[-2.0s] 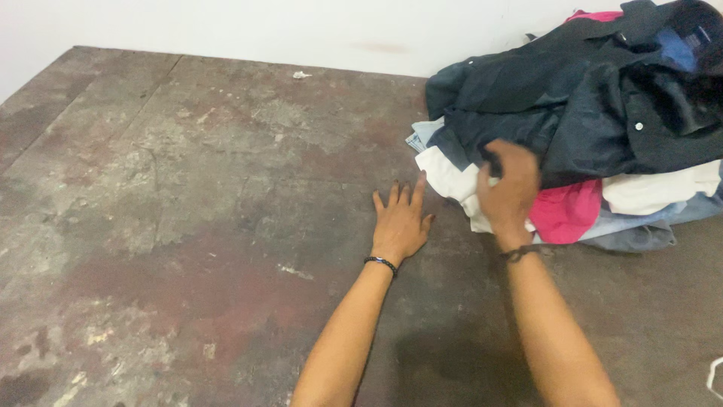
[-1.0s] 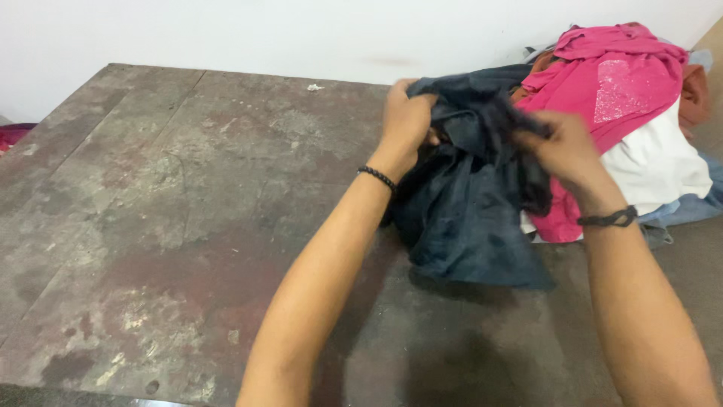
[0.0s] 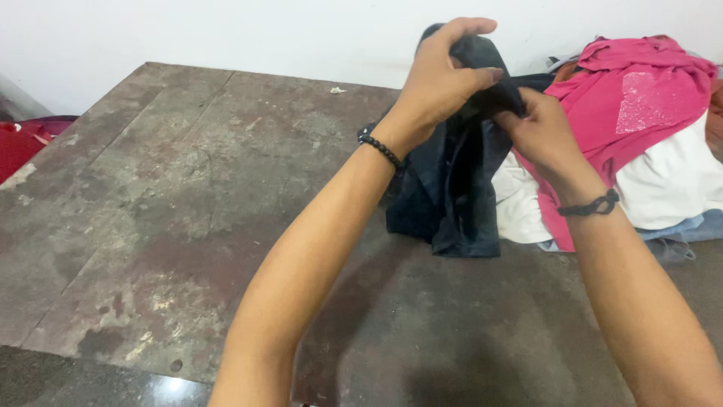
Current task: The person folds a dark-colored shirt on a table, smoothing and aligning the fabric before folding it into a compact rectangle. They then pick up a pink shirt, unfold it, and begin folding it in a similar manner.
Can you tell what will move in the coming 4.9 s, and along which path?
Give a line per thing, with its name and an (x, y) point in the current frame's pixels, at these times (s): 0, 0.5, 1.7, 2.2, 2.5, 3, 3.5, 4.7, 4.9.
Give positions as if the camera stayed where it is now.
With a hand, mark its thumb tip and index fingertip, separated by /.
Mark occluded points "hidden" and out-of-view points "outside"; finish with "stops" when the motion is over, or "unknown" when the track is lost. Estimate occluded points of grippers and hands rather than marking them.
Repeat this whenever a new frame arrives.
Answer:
dark navy satin shirt: (458, 158) (470, 165) (519, 148) (499, 146) (484, 206) (420, 225) (406, 208) (420, 203) (420, 225)
left hand: (492, 78)/(494, 29) (470, 125)/(459, 55) unknown
right hand: (482, 124)/(485, 93) (512, 60)/(493, 68) (602, 106)/(605, 91) (603, 117)/(604, 106) (582, 114)/(580, 106) (459, 174)/(451, 165) (487, 202)/(502, 188) (451, 188)/(454, 173) (389, 179)/(388, 176)

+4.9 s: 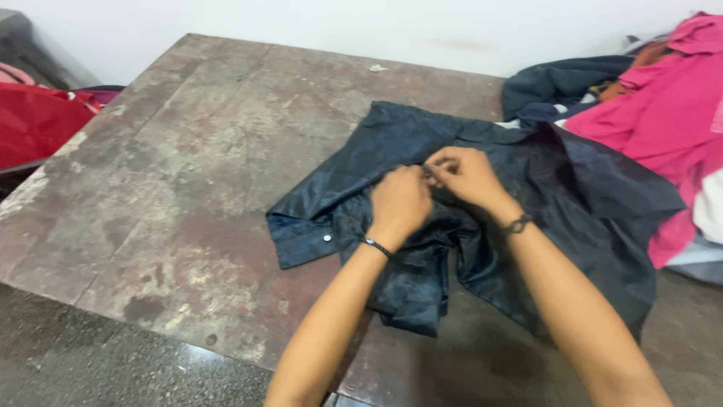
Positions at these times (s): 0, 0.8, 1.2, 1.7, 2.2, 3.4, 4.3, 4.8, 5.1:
dark navy satin shirt: (463, 220) (441, 189) (447, 198) (441, 191) (410, 236) (424, 237) (406, 229) (399, 214) (398, 211)
left hand: (423, 181)/(419, 182) (389, 64)/(401, 8) (420, 170)/(411, 144) (405, 181)/(397, 152) (384, 219)/(384, 206) (482, 240)/(475, 215) (351, 161)/(351, 160) (368, 176)/(366, 174) (374, 178)/(369, 165)
right hand: (430, 168)/(429, 165) (454, 28)/outside (426, 172)/(435, 145) (446, 202)/(445, 168) (477, 237)/(490, 220) (500, 209)/(512, 181) (349, 140)/(348, 120) (364, 33)/outside unknown

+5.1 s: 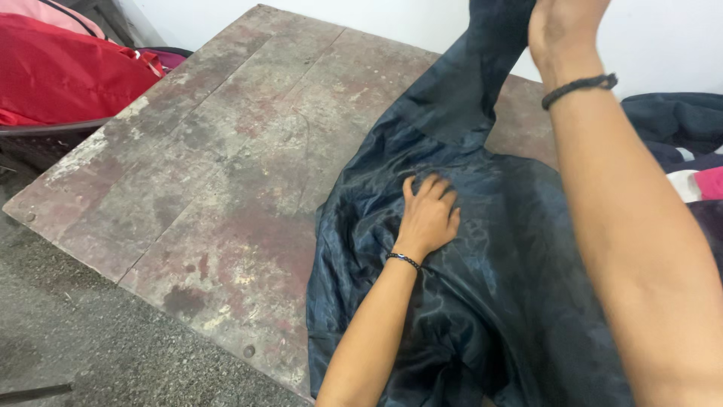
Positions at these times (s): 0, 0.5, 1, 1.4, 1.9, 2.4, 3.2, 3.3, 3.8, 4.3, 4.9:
dark navy satin shirt: (480, 254) (478, 269) (491, 275) (505, 293) (505, 297) (499, 290) (499, 313) (494, 316) (488, 299) stops
left hand: (458, 210)/(455, 194) (386, 163)/(415, 162) (422, 167)/(405, 140) (412, 195)/(404, 185) (457, 227)/(442, 185) (552, 211)/(549, 197) (561, 267)/(563, 263) (549, 278)/(552, 276) (616, 304)/(611, 256) (628, 315)/(630, 271) (625, 329)/(648, 299)

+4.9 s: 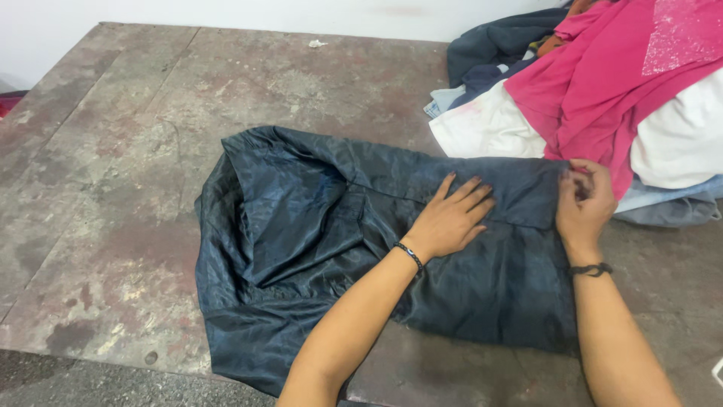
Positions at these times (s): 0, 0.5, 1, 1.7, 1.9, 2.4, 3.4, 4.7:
left hand: (483, 229)/(491, 198) (485, 230)/(487, 198) (452, 231)/(458, 212) (273, 192)/(283, 178) (271, 193)/(280, 181) (270, 199)/(251, 151) (247, 169)/(243, 156) (323, 201)/(319, 187)
right hand: (561, 174)/(575, 167) (529, 186)/(529, 178) (478, 205)/(484, 174) (321, 229)/(311, 199) (323, 262)/(310, 226) (343, 172)/(346, 189) (311, 211)/(307, 202) (410, 203)/(417, 160)

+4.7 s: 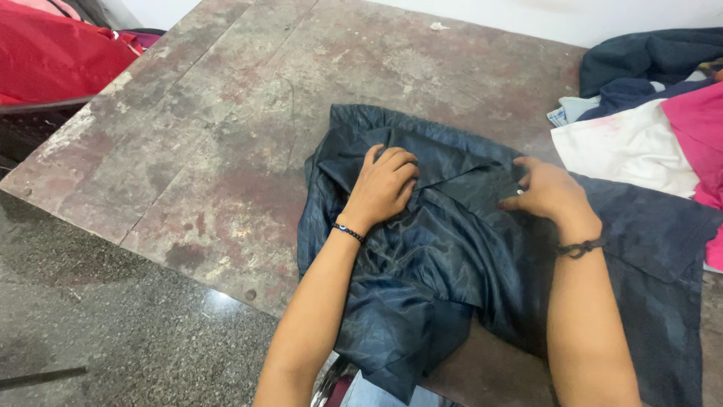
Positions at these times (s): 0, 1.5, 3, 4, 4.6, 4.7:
dark navy satin shirt: (474, 237) (470, 234) (463, 208) (468, 203) stops
left hand: (417, 186)/(417, 171) (448, 157)/(435, 134) (603, 220)/(598, 181) (585, 335)/(602, 285) (579, 319)/(594, 305) (558, 316)/(583, 300)
right hand: (503, 206)/(517, 162) (535, 181)/(549, 153) (685, 165)/(700, 166) (636, 316)/(642, 274) (683, 336)/(666, 308) (687, 337)/(666, 308)

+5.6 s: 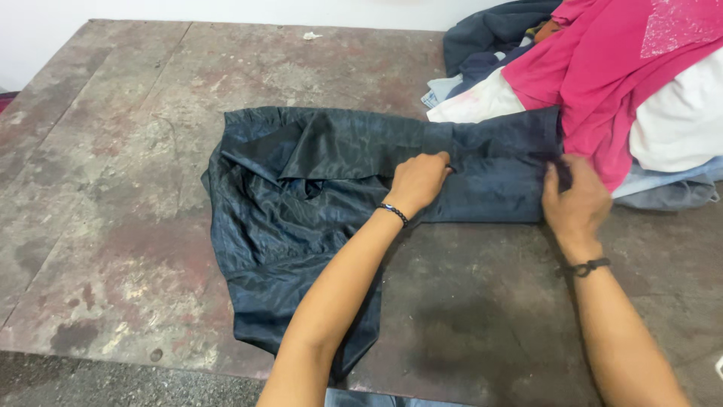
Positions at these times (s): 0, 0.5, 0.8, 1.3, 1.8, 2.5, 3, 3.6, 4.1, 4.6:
dark navy satin shirt: (361, 187) (357, 187) (367, 189) (379, 203) (371, 180) (375, 177) (382, 181) (373, 166) (382, 167) (379, 171)
left hand: (449, 170)/(442, 165) (453, 167)/(446, 161) (459, 179)/(450, 163) (372, 192)/(369, 186) (264, 148)/(292, 158) (267, 144)/(267, 145) (285, 152)/(275, 156) (246, 141)/(246, 133) (272, 175)/(250, 150) (248, 198)/(228, 188)
right hand: (549, 166)/(561, 161) (506, 193)/(501, 166) (486, 203)/(491, 164) (380, 359)/(352, 322) (363, 165)/(346, 160) (360, 118)/(359, 97) (323, 226)/(323, 218) (403, 12)/(396, 16) (382, 102)/(394, 87) (285, 203)/(288, 179)

